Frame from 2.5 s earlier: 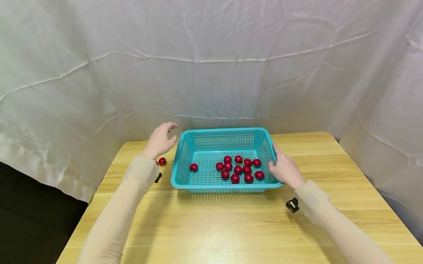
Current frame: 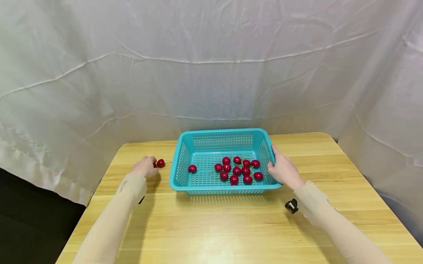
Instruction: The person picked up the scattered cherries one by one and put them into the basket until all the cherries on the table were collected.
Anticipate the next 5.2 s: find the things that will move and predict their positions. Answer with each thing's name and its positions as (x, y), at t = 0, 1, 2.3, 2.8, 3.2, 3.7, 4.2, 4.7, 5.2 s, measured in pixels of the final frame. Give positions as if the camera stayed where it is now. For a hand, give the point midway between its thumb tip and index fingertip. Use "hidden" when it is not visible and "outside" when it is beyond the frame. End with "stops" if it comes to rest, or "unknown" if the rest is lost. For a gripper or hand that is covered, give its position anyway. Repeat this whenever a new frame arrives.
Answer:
dark red cherry: (155, 165) (153, 170) (149, 173) (146, 170) (146, 164) (153, 150) (169, 140) (188, 136) (203, 135)
left hand: (157, 166) (154, 174) (148, 178) (146, 177) (146, 170) (152, 157) (169, 146) (188, 141) (205, 140)

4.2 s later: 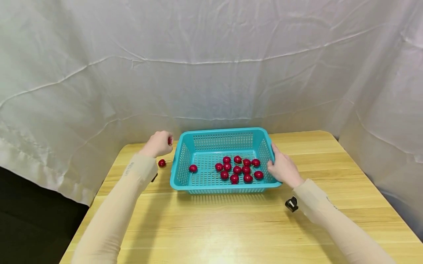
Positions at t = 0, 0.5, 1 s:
dark red cherry: (170, 140) (188, 136) (203, 135)
left hand: (170, 146) (188, 141) (205, 140)

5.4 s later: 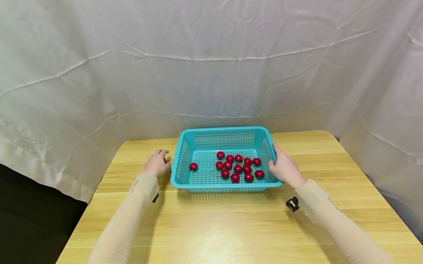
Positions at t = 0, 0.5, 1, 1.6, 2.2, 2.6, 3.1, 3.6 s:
dark red cherry: (165, 161) (165, 163) (161, 166) (155, 170) (155, 166) (158, 153) (178, 133) (209, 139)
left hand: (170, 157) (170, 164) (164, 171) (159, 175) (160, 171) (160, 158) (181, 138) (210, 143)
right hand: (275, 151) (275, 150) (273, 150) (274, 149) (276, 147) (279, 150) (285, 151) (290, 154)

